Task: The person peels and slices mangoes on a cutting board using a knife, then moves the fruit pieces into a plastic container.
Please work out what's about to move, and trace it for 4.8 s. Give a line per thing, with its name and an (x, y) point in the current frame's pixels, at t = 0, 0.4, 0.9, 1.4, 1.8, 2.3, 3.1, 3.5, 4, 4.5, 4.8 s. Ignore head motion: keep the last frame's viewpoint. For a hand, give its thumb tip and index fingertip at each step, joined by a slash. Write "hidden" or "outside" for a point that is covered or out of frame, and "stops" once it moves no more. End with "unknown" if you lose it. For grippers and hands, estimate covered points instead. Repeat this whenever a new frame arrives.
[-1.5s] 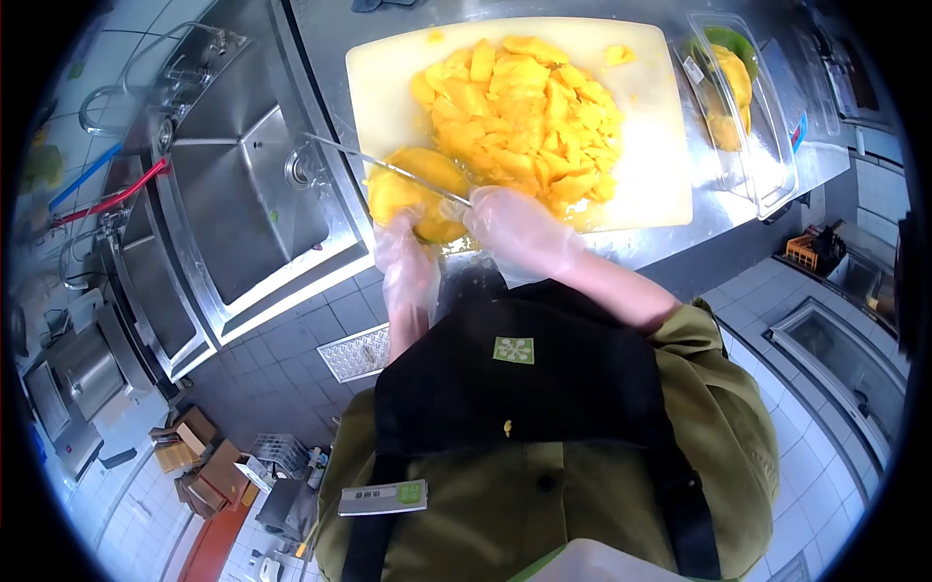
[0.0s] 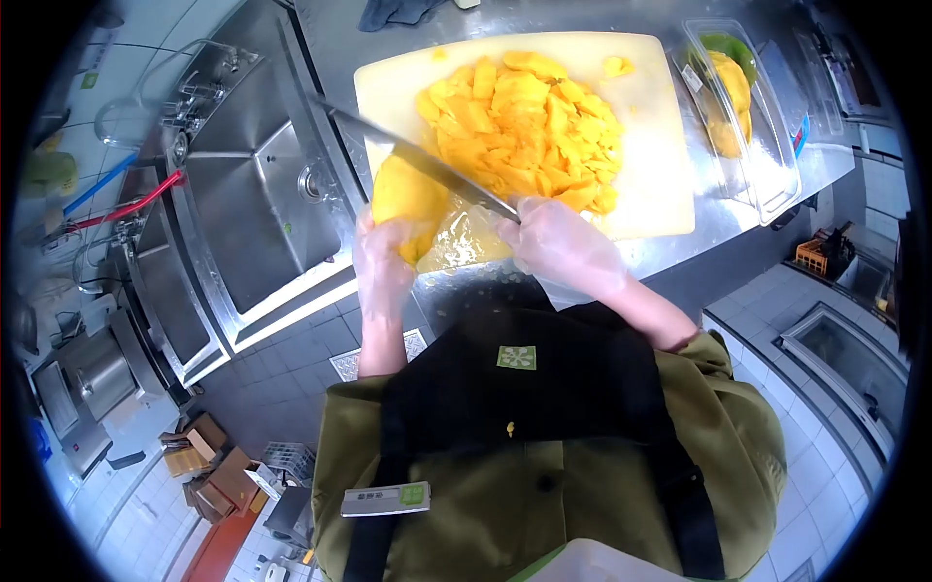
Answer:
peeled yellow mango: (409, 201) (421, 201) (420, 203) (422, 217) (412, 226) (399, 226) (380, 222) (404, 205) (424, 207) (402, 207) (401, 216)
large kitchen knife: (440, 172) (429, 178) (461, 150) (454, 162) (431, 189) (438, 185) (478, 185) (489, 181) (465, 174) (441, 191) (423, 187)
left hand: (408, 228)/(414, 201) (427, 231)/(436, 211) (431, 235)/(434, 212) (423, 247)/(424, 220) (414, 242)/(414, 206) (373, 227)/(380, 204) (346, 243)/(350, 216) (380, 231)/(371, 211) (408, 226)/(419, 195) (433, 208)/(431, 189) (462, 223)/(445, 203)
right hand: (507, 219)/(527, 230) (496, 240)/(507, 234) (502, 221)/(518, 228) (508, 220)/(518, 219) (481, 239)/(488, 235) (468, 230)/(491, 238) (504, 239)/(523, 235) (521, 242)/(533, 247) (501, 255)/(504, 245) (530, 231)/(528, 226) (528, 223)/(525, 216)

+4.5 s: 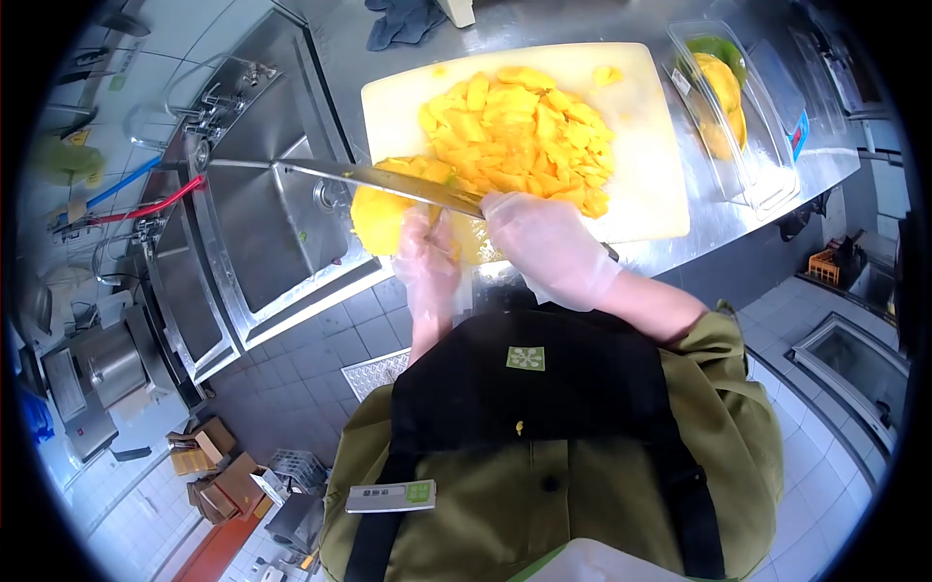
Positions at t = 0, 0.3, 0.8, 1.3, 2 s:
peeled yellow mango: (396, 207) (395, 215) (392, 222) (358, 225) (727, 72)
large kitchen knife: (430, 191) (413, 188) (422, 183) (445, 189) (532, 222)
left hand: (423, 207)/(424, 191) (450, 221)/(436, 204) (405, 240)/(410, 214) (360, 252)/(350, 220) (702, 86)/(711, 76)
right hand: (511, 227)/(510, 223) (511, 220)/(506, 213) (490, 232)/(488, 227) (483, 236)/(502, 246) (564, 247)/(559, 249)

